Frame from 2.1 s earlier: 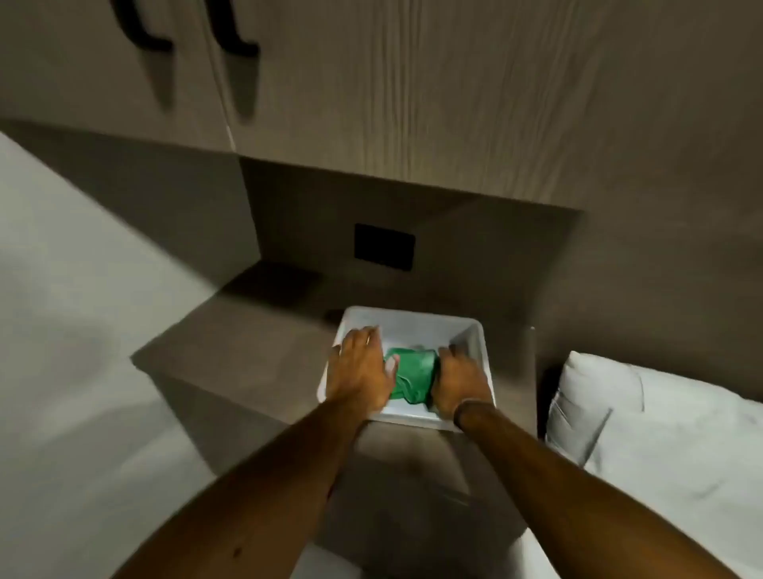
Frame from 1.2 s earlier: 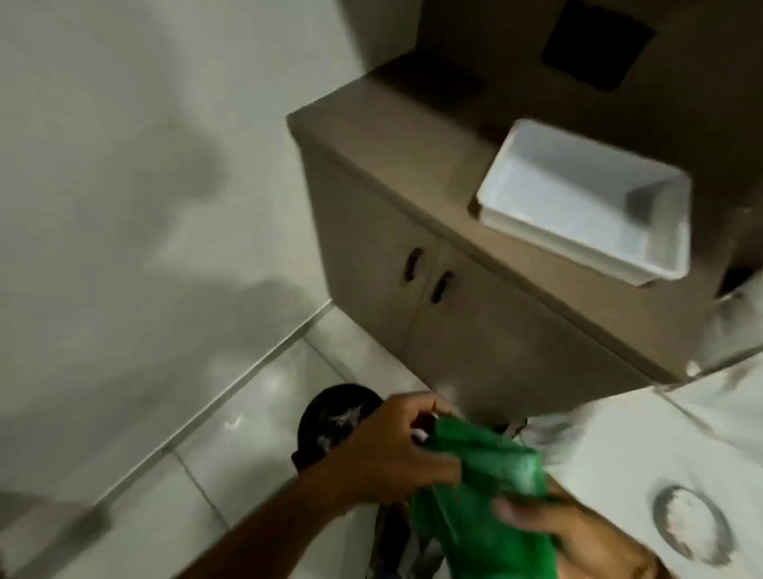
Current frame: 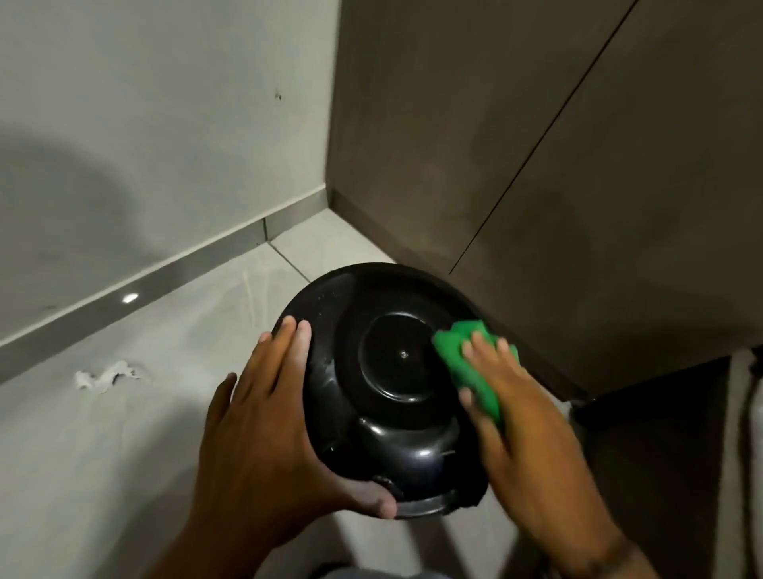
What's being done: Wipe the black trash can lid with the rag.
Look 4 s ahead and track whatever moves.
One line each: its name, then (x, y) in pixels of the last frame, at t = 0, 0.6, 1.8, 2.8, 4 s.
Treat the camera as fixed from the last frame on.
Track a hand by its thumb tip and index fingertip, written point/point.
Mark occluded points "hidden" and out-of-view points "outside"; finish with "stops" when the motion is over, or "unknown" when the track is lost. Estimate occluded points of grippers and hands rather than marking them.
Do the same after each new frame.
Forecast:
green rag: (470, 361) (404, 403) (352, 257) (459, 520) (381, 389)
black round trash can with lid: (387, 382) (401, 370) (399, 387) (411, 374) (404, 371)
left hand: (415, 524)/(309, 313) (419, 515)/(309, 311) (411, 508)/(300, 317) (430, 523)/(301, 321) (429, 462)/(295, 325)
right hand: (464, 391)/(466, 323) (400, 469)/(377, 382) (349, 259)/(341, 255) (478, 461)/(464, 469) (330, 437)/(320, 371)

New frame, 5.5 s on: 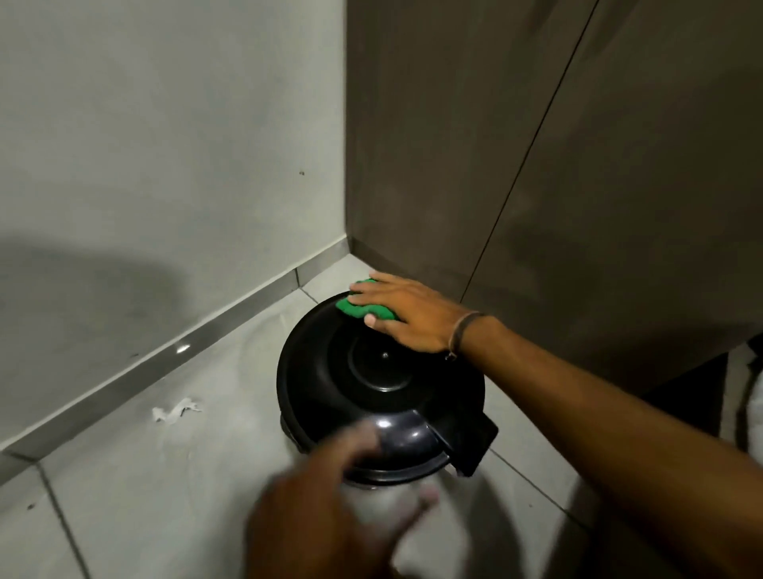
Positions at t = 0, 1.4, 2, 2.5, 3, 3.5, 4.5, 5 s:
green rag: (365, 307) (442, 436) (445, 420) (486, 403) (486, 382) (431, 420) (391, 412) (338, 339)
black round trash can with lid: (381, 384) (385, 383) (385, 388) (387, 386) (388, 386) (394, 380) (392, 372) hidden
left hand: (428, 488)/(387, 417) (366, 495)/(321, 315) (361, 507)/(329, 326) (365, 502)/(331, 319) (368, 498)/(329, 318) (381, 483)/(329, 315) (379, 473)/(308, 311) unknown
right hand: (367, 319)/(352, 293) (412, 483)/(412, 422) (425, 457)/(420, 399) (493, 394)/(494, 397) (491, 390)/(486, 382) (378, 455)/(390, 396) (352, 468)/(338, 407) (352, 332)/(322, 310)

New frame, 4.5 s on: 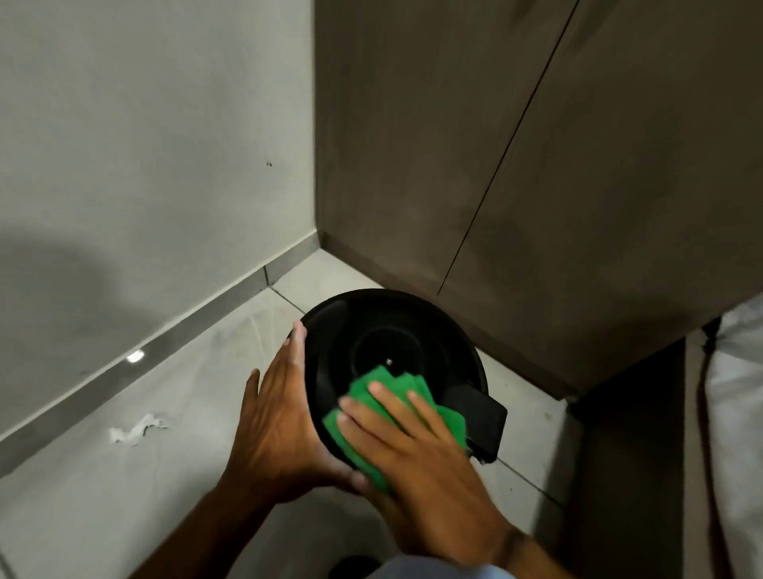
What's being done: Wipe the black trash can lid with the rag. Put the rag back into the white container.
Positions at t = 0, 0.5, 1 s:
green rag: (391, 418) (333, 346) hidden
right hand: (355, 480)/(334, 417) (347, 337)/(313, 316) unknown

